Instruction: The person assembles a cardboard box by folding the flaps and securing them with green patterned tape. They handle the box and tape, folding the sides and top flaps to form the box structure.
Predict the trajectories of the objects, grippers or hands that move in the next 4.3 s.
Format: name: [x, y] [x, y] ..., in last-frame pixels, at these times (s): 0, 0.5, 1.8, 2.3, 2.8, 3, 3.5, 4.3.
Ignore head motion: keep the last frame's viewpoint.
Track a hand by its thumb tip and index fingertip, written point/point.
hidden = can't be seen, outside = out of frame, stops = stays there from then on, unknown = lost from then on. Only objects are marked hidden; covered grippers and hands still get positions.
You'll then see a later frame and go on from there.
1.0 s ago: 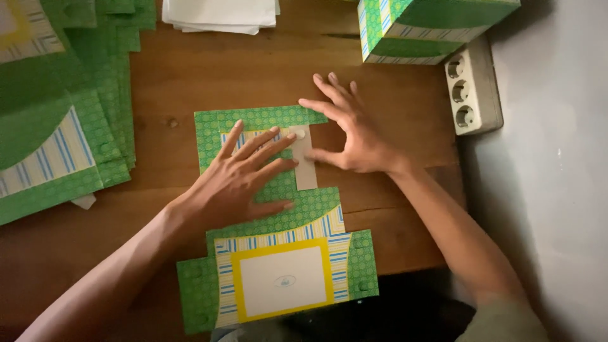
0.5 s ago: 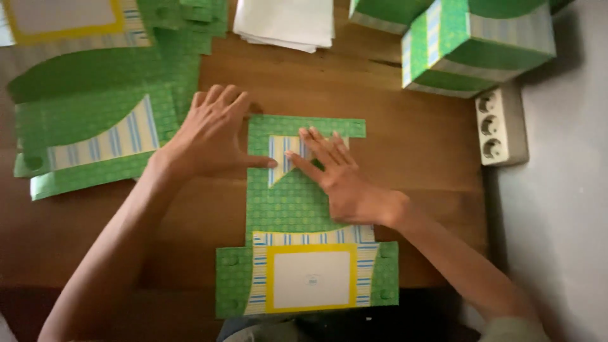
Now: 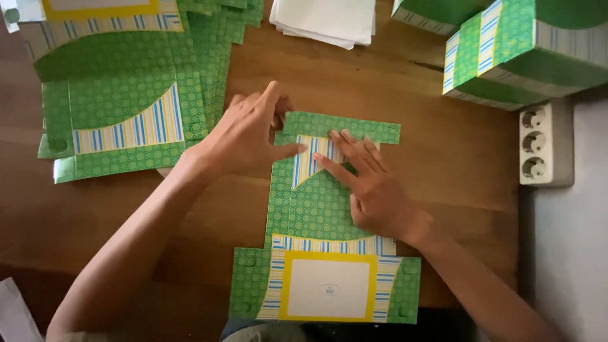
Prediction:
green patterned flat cardboard box blank: [330, 219] [332, 217] [342, 212] stops
left hand: [304, 151]/[284, 115] [302, 162]/[312, 104] [310, 153]/[315, 115] [305, 135]/[300, 112] [305, 183]/[308, 114] [307, 182]/[312, 112] [309, 141]/[302, 101] [308, 160]/[296, 118]
right hand: [361, 187]/[317, 156] [361, 185]/[322, 155] [357, 176]/[318, 163] [360, 177]/[317, 164] [331, 185]/[318, 156] [318, 186]/[319, 156] stops

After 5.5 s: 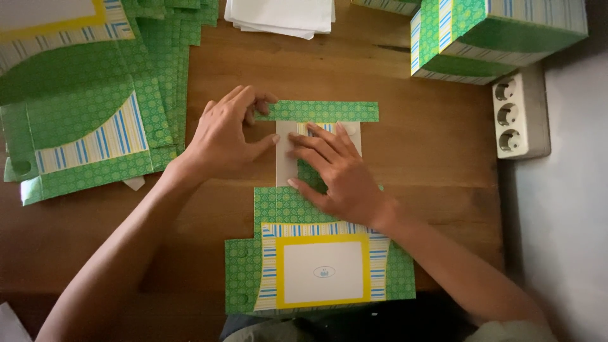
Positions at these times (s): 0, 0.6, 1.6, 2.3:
green patterned flat cardboard box blank: [319, 207] [319, 207] [319, 208] [305, 171]
left hand: [277, 144]/[271, 105] [272, 123]/[265, 102] [298, 172]/[270, 108] [253, 88]/[239, 36]
right hand: [287, 181]/[289, 153] [288, 180]/[288, 153] [331, 152]/[322, 135] [378, 144]/[404, 158]

